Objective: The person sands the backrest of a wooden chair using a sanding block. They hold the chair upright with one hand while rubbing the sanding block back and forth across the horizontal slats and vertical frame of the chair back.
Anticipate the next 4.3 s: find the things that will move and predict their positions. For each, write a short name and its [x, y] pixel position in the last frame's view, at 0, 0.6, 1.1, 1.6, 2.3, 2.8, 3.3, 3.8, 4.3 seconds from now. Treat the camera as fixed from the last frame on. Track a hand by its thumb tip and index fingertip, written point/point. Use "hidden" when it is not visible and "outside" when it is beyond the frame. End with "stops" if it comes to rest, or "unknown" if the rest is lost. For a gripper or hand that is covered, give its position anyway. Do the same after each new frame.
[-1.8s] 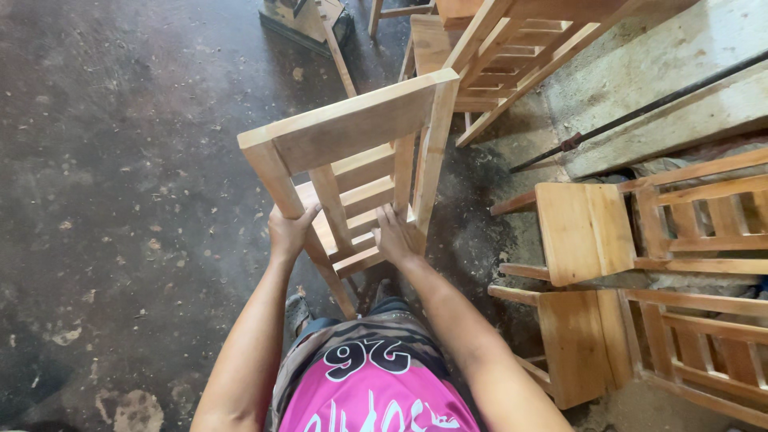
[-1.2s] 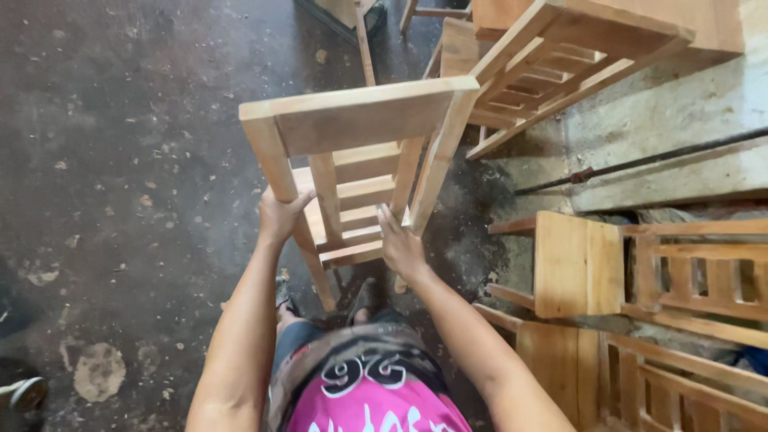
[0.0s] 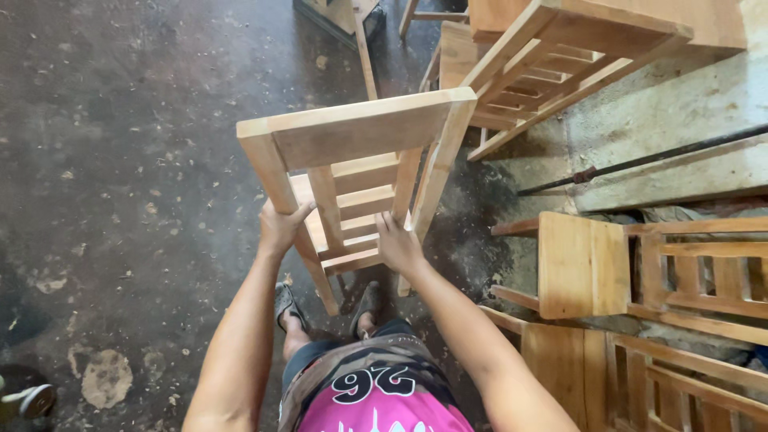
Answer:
small gray sanding block: [383, 221] [384, 222] [358, 229] [382, 225] [380, 225] [356, 232] [377, 226] [357, 230] [362, 235]
right hand: [380, 241]/[381, 216] [381, 243]/[381, 215] [359, 255]/[363, 223] [362, 253]/[375, 218] [361, 255]/[366, 223] [360, 260]/[362, 228] [357, 251]/[366, 221] [356, 260]/[360, 228] [350, 262]/[356, 222]

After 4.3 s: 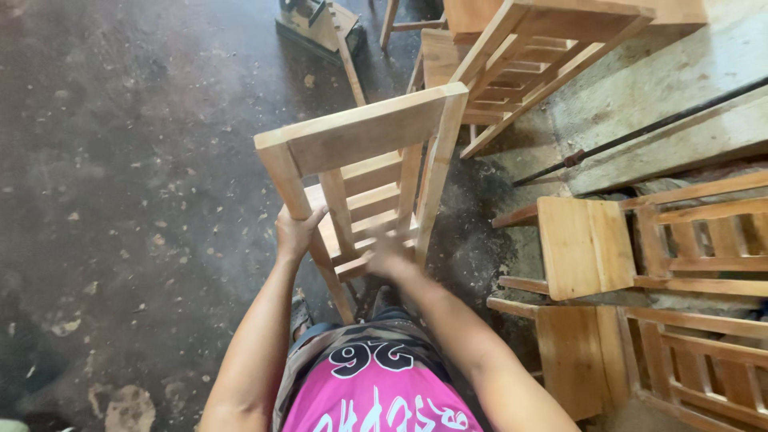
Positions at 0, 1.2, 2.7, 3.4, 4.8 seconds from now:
small gray sanding block: [377, 234] [390, 219] [388, 224] [387, 218] [380, 229]
right hand: [368, 261]/[370, 223] [397, 235]/[387, 215] [398, 244]/[389, 216] [395, 242]/[389, 211] [379, 233]/[378, 227]

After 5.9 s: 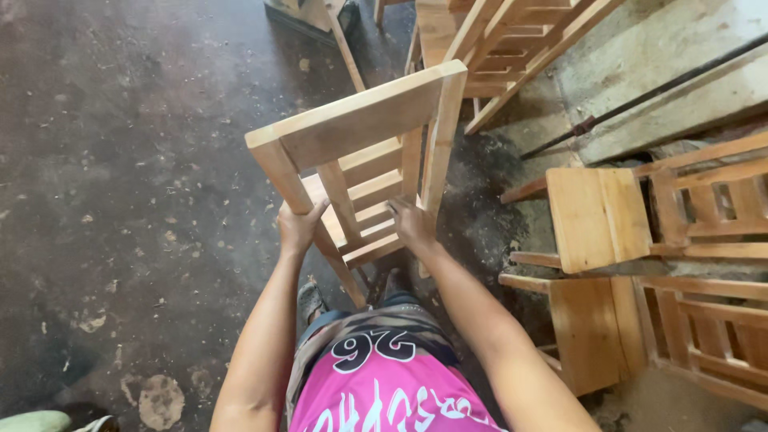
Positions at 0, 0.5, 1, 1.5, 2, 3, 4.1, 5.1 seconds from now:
small gray sanding block: [392, 209] [385, 238] [387, 239] [382, 235] [383, 232] [394, 223] [396, 229] [398, 223]
left hand: [325, 201]/[308, 195] [325, 201]/[310, 198] [329, 212]/[316, 211] stops
right hand: [397, 216]/[389, 206] [389, 251]/[380, 233] [390, 239]/[384, 231] [389, 249]/[387, 233] [382, 249]/[384, 225] [386, 247]/[390, 217] [380, 249]/[390, 219] [403, 235]/[393, 217]

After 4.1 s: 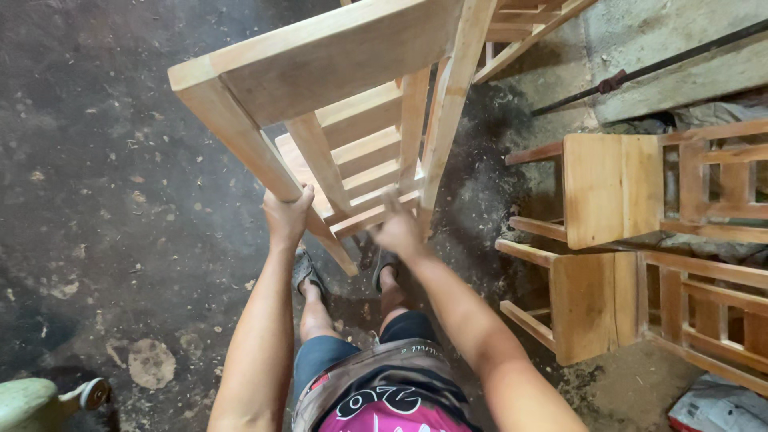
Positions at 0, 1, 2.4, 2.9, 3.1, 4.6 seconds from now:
small gray sanding block: [391, 200] [393, 193] [369, 208] [375, 209] [392, 197] [392, 193]
right hand: [373, 223]/[385, 188] [399, 207]/[388, 187] [373, 213]/[372, 200] [388, 216]/[380, 192] [389, 215]/[382, 190] [393, 221]/[390, 187]

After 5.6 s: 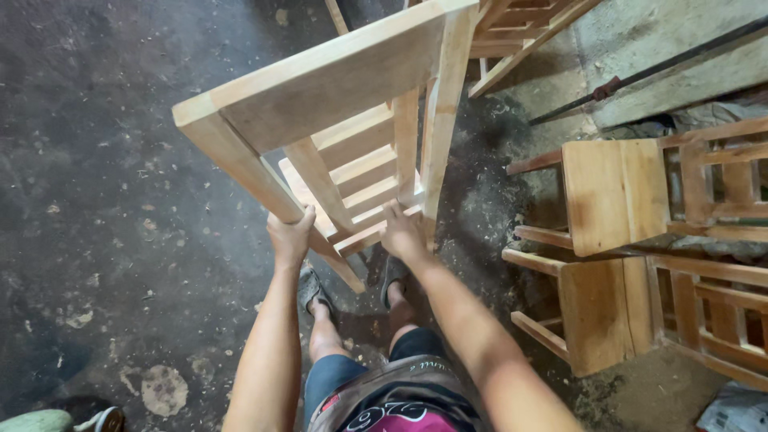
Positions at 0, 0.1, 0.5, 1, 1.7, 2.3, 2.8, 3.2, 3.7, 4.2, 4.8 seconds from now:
small gray sanding block: [391, 211] [385, 217] [376, 227] [361, 223] [362, 222] [379, 218] [387, 217] [370, 224] [388, 215] [383, 214] [382, 218]
right hand: [386, 232]/[388, 208] [376, 240]/[377, 210] [365, 249]/[368, 212] [362, 256]/[359, 217] [361, 249]/[360, 217] [379, 242]/[376, 209] [368, 239]/[370, 209] [366, 247]/[369, 213] [380, 237]/[381, 206] [378, 241]/[384, 204] [377, 240]/[375, 210]

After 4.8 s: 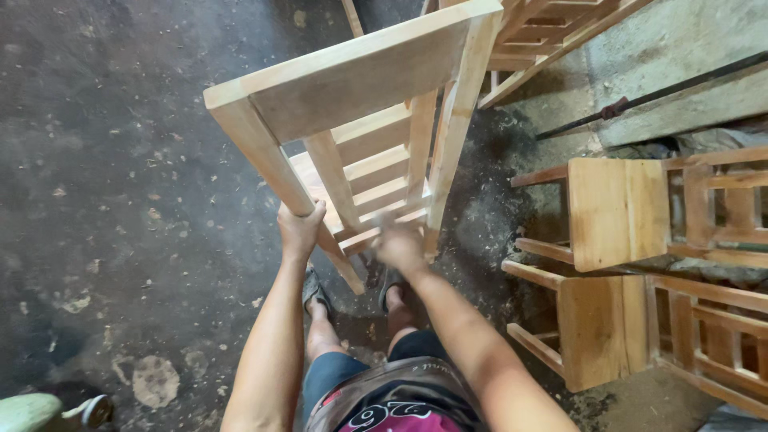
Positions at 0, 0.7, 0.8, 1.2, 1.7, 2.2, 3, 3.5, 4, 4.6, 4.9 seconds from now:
small gray sanding block: [386, 222] [346, 242] [339, 234] [334, 234] [335, 229] [333, 232] [334, 231] [337, 232] [335, 225] [338, 231] [339, 237]
right hand: [379, 244]/[380, 213] [358, 258]/[349, 240] [347, 249]/[342, 231] [337, 245]/[335, 229] [337, 254]/[336, 229] [340, 244]/[333, 220] [339, 247]/[330, 218] [343, 253]/[334, 227] [336, 241]/[337, 213] [347, 241]/[338, 217] [350, 246]/[336, 223]

